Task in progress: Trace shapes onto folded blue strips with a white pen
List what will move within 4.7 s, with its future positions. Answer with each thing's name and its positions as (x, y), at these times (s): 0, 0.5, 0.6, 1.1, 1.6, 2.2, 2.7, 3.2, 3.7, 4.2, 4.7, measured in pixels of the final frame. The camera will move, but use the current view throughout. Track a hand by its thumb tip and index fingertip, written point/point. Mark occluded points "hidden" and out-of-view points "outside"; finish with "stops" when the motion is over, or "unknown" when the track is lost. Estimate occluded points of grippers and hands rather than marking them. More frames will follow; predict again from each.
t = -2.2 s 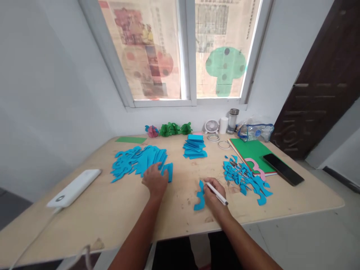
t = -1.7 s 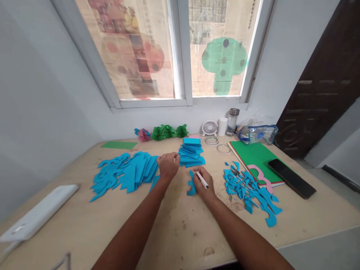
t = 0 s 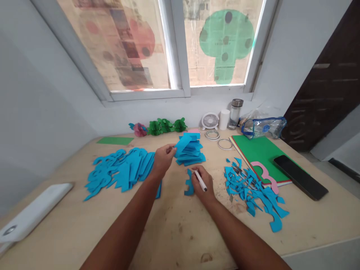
white pen: (200, 180) (210, 173) (210, 174) (211, 173) (210, 174) (207, 176) (202, 182) (201, 183) (200, 184) (205, 179) (207, 176)
folded blue paper strip: (183, 143) (186, 170) (188, 171) (194, 174) (194, 175) (193, 179) (191, 181) (192, 182) stops
blue cut-out paper template: (190, 183) (194, 177) (194, 178) (195, 178) (194, 179) (193, 182) (190, 185) stops
left hand: (176, 149)/(179, 147) (181, 176)/(184, 169) (183, 178)/(187, 171) (190, 184)/(194, 174) (190, 185)/(195, 175) (189, 179)/(192, 182) (187, 179)/(185, 190) (189, 179)/(186, 192) (189, 182)/(186, 194) stops
right hand: (193, 175)/(191, 171) (198, 168)/(199, 165) (198, 168)/(200, 165) (199, 167)/(201, 164) (198, 168)/(200, 164) (195, 171)/(197, 165) (193, 174)/(193, 166) (192, 175)/(191, 167) (192, 175)/(190, 168) (191, 172)/(193, 167) (190, 172)/(194, 169)

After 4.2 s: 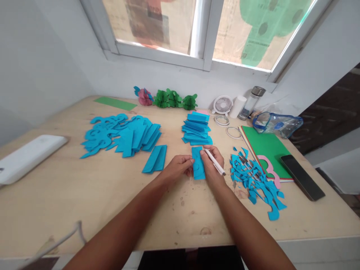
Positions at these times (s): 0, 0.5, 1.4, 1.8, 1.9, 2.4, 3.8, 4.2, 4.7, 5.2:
right hand: (202, 152)/(204, 148) (201, 152)/(204, 150) (204, 151)/(206, 149) (203, 151)/(206, 149) (204, 151)/(206, 149) (202, 150)/(204, 148) (200, 153)/(202, 150) (199, 154)/(201, 149) (200, 155)/(197, 151) (199, 154)/(196, 153)

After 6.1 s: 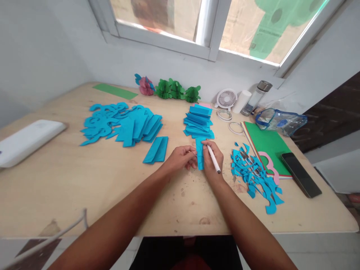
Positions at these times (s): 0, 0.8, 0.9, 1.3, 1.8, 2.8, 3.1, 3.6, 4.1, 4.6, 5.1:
white pen: (214, 159) (215, 159) (216, 158) (220, 155) (221, 155) (221, 153) (220, 153) stops
left hand: (199, 152)/(197, 157) (200, 154)/(195, 159) (199, 153)/(195, 158) (198, 151)/(192, 156) (195, 151)/(190, 155) (196, 151)/(191, 155) (196, 150)/(190, 155) stops
right hand: (205, 147)/(201, 144) (206, 147)/(202, 143) (207, 146)/(203, 143) (204, 144)/(202, 146) (202, 145)/(201, 152) (202, 145)/(201, 150) (200, 147)/(200, 151) (198, 149)/(201, 152) (198, 149)/(201, 152) (197, 149)/(199, 152) (196, 149)/(198, 153)

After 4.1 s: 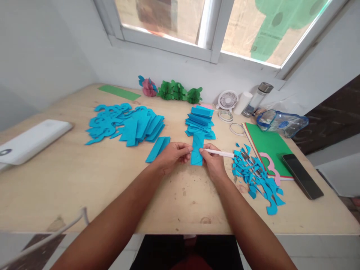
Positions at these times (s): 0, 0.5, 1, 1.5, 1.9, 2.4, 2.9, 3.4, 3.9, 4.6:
folded blue paper strip: (197, 150) (197, 150) (196, 151) (199, 157) stops
left hand: (198, 150)/(191, 155) (199, 151)/(190, 155) (196, 149)/(189, 155) (197, 155)/(192, 160) (197, 155)/(192, 161) (199, 157)/(198, 153) stops

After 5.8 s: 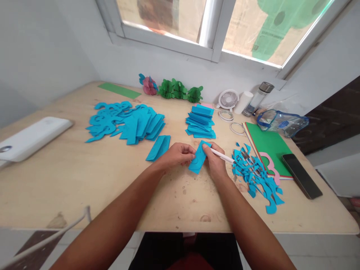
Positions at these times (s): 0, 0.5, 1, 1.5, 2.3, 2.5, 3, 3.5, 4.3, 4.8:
folded blue paper strip: (199, 157) (199, 157) (199, 158) (199, 159) (198, 154) (198, 153) (200, 153) (203, 152) (198, 156) (198, 157)
left hand: (197, 157)/(196, 158) (197, 157)/(196, 159) (196, 159)/(195, 159) (196, 160)/(194, 162) (196, 155)/(192, 157) (195, 153)/(192, 157) (194, 148)/(194, 148) (193, 147)/(199, 144) (188, 163)/(195, 162) (189, 164)/(196, 165)
right hand: (203, 146)/(202, 150) (202, 146)/(202, 149) (202, 146)/(202, 150) (202, 146)/(202, 150) (199, 148)/(202, 153) (199, 148)/(201, 153) (201, 147)/(203, 152) (205, 145)/(205, 147) (199, 151)/(202, 155) (198, 152)/(201, 155)

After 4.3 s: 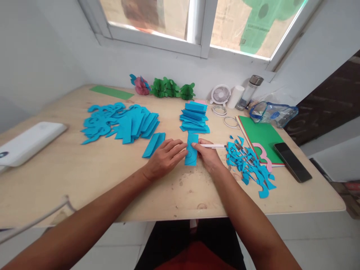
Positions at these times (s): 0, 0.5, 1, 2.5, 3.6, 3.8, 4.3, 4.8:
white pen: (211, 146) (212, 145) (211, 145) (212, 144) (212, 146) (208, 158) (203, 195) (202, 194)
folded blue paper strip: (191, 149) (191, 150) (191, 150) (189, 162) stops
blue cut-out paper template: (193, 151) (193, 153) (192, 153) (191, 163) (190, 167) (190, 166) stops
left hand: (182, 156)/(189, 155) (183, 157)/(189, 158) (182, 155)/(188, 153) (185, 163)/(187, 164) (177, 173)/(187, 170) (176, 174)/(186, 170) (175, 173)/(186, 169) (181, 172)/(186, 169)
right hand: (191, 144)/(195, 148) (190, 144)/(194, 148) (190, 145)/(194, 148) (198, 141)/(198, 145) (196, 142)/(196, 145) (193, 155)/(190, 156) (193, 182)/(186, 180) (192, 182)/(186, 180)

